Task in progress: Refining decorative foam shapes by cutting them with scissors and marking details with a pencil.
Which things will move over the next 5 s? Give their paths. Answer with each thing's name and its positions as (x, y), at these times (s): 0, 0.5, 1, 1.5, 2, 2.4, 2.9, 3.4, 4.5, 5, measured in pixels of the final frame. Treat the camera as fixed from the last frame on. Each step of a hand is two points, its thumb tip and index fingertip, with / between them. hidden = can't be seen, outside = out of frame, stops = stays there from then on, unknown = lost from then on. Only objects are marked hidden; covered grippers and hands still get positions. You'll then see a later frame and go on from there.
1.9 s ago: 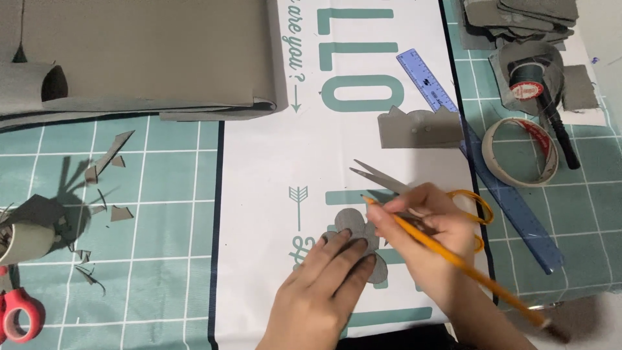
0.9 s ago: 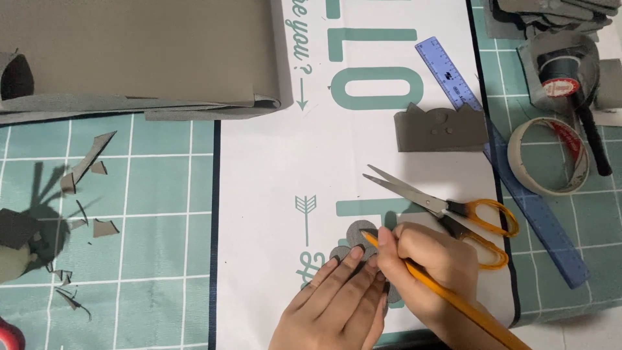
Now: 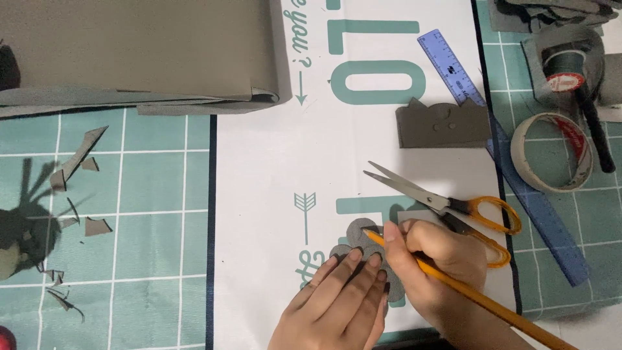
orange pencil: (468, 293) (462, 304) (493, 293) (469, 297) (466, 298) (464, 299) (466, 293) (465, 295) (466, 292) (472, 295)
right hand: (388, 225)/(409, 266) (390, 233)/(406, 271) (410, 231)/(422, 263) (389, 233)/(411, 271) (385, 235)/(406, 274) (385, 235)/(405, 274) (386, 228)/(406, 265) (388, 229)/(411, 269) stops

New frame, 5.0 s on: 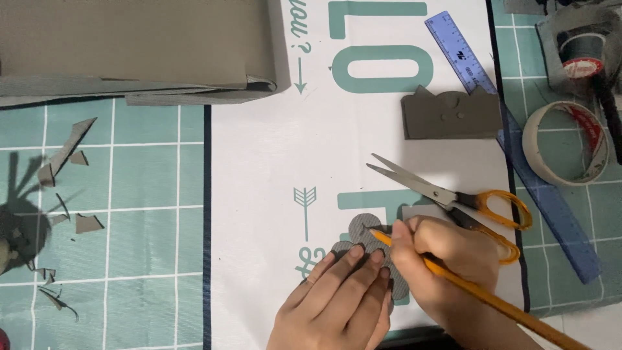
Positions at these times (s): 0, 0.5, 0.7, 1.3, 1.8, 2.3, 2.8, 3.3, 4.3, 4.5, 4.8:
orange pencil: (479, 294) (489, 284) (488, 289) (494, 280) (490, 280) (482, 277) (481, 282) (491, 284) outside (607, 204) outside
left hand: (385, 281)/(386, 275) (385, 281)/(386, 276) (385, 283)/(388, 277) (384, 281)/(387, 274) (386, 282)/(388, 275) (386, 283)/(390, 274) (385, 283)/(389, 272) (385, 284)/(389, 275) (387, 279)/(342, 228) (377, 274)/(345, 240) (366, 276)/(357, 273)
right hand: (396, 223)/(413, 262) (400, 220)/(419, 255) (403, 220)/(426, 257) (412, 218)/(436, 261) (409, 219)/(431, 262) (394, 219)/(415, 253) (393, 224)/(420, 263) (401, 222)/(418, 256) (541, 148)/(532, 138) (547, 153)/(517, 128) (495, 251)/(507, 216)

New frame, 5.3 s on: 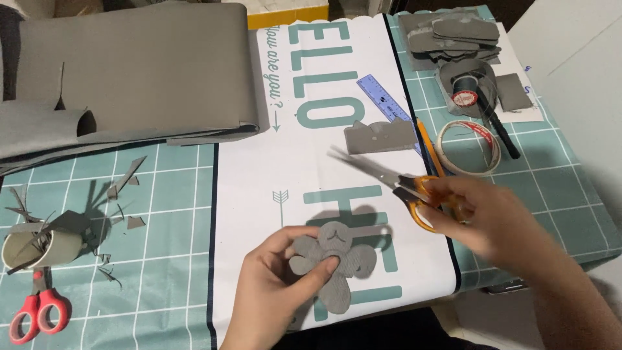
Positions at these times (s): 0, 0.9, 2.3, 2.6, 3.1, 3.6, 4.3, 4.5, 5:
orange-handled scissors: (398, 182) (401, 288) (407, 300) (407, 299) (410, 302) (415, 306) (403, 293) (402, 291) (393, 279)
grey foam flower shape: (333, 262) (336, 271) (338, 281) (339, 281) (343, 282) (348, 287) (349, 281) (350, 283) (358, 282)
left hand: (335, 264)/(326, 239) (350, 253)/(345, 257) (351, 263)/(346, 269) (351, 262)/(346, 268) (353, 263)/(343, 268) (358, 266)/(346, 276) (358, 259)/(348, 269) (359, 260)/(351, 269) (362, 259)/(344, 280)
right hand: (425, 218)/(422, 198) (400, 294)/(411, 323) (412, 302)/(441, 312) (409, 294)/(432, 314) (409, 298)/(427, 334) (419, 291)/(423, 332) (405, 329)/(404, 325) (401, 331)/(407, 329) (403, 293)/(407, 337)

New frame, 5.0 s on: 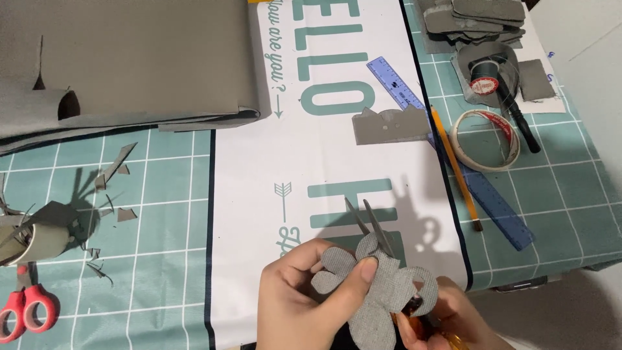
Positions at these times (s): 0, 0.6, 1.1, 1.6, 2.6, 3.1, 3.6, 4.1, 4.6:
orange-handled scissors: (400, 277) (402, 275) (396, 268) (393, 264) (393, 267) (410, 286) stops
grey foam flower shape: (369, 286) (373, 287) (381, 282) (381, 277) (357, 267) (358, 283) (362, 282) (359, 288) (358, 287)
left hand: (374, 261)/(354, 283) (376, 263)/(357, 285) (378, 257)/(358, 284) (377, 255)/(360, 282) (362, 241)/(359, 244) (376, 255)/(368, 267) (381, 255)/(371, 267) (376, 261)/(370, 263) (376, 262)/(368, 265)
right hand: (411, 292)/(413, 337) (440, 333)/(405, 293) (427, 277)/(377, 303) (412, 280)/(381, 276) (400, 294)/(394, 316) (408, 289)/(432, 327) (409, 302)/(436, 333) (415, 304)/(430, 333) (421, 289)/(436, 335)

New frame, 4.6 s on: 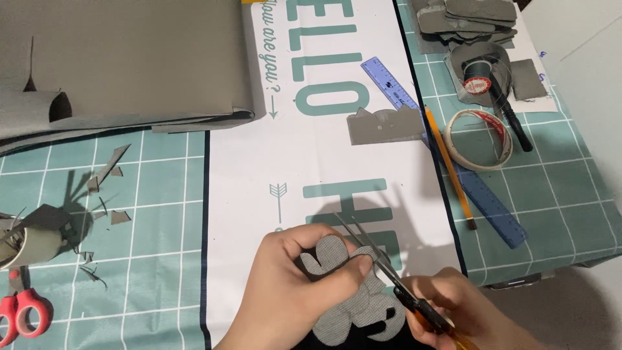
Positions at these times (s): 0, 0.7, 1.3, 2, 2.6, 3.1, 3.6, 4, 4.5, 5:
orange-handled scissors: (403, 290) (398, 277) (404, 288) (406, 284) (372, 177) (390, 209) (400, 209) (405, 216) (410, 222) (410, 222)
grey foam flower shape: (351, 288) (330, 245) (334, 244) (326, 217) (311, 111) (332, 123) (348, 138) (352, 142) (361, 142) (368, 141)
left hand: (369, 262)/(360, 265) (349, 250)/(348, 235) (357, 249)/(359, 232) (345, 228)/(316, 211) (332, 118)/(315, 107) (345, 138)/(341, 138) (360, 157)/(356, 158) (363, 165)/(346, 172) (361, 163)/(355, 148) (362, 162)/(331, 174)
right hand: (415, 288)/(430, 333) (417, 316)/(411, 321) (401, 284)/(425, 332) (411, 278)/(428, 326) (379, 204)/(387, 234) (404, 227)/(392, 258) (425, 236)/(404, 268) (427, 239)/(413, 269) (436, 240)/(421, 270) (439, 244)/(419, 272)

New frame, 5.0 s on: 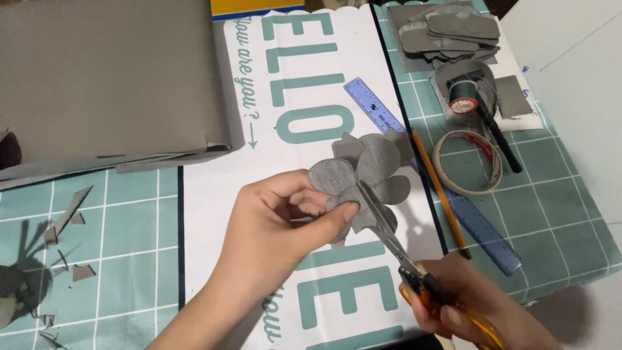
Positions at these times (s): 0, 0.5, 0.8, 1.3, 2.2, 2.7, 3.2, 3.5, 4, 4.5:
grey foam flower shape: (359, 189) (357, 188) (357, 189) (357, 195) (355, 188) (353, 202) (348, 205) (352, 209) (350, 210) (351, 215)
left hand: (354, 211)/(320, 227) (353, 209)/(319, 228) (352, 211)/(314, 227) (351, 216)/(278, 223) (355, 214)/(338, 199) (364, 231)/(352, 231) (367, 230)/(361, 214) (372, 235)/(366, 211) (373, 231)/(366, 216) (375, 232)/(368, 216)
right hand: (441, 299)/(420, 319) (438, 298)/(416, 308) (438, 301)/(412, 295) (437, 297)/(425, 318) (420, 290)/(422, 307) (422, 303)/(415, 315) (444, 308)/(412, 328) (457, 311)/(400, 310) (452, 315)/(421, 335) (428, 309)/(403, 327)

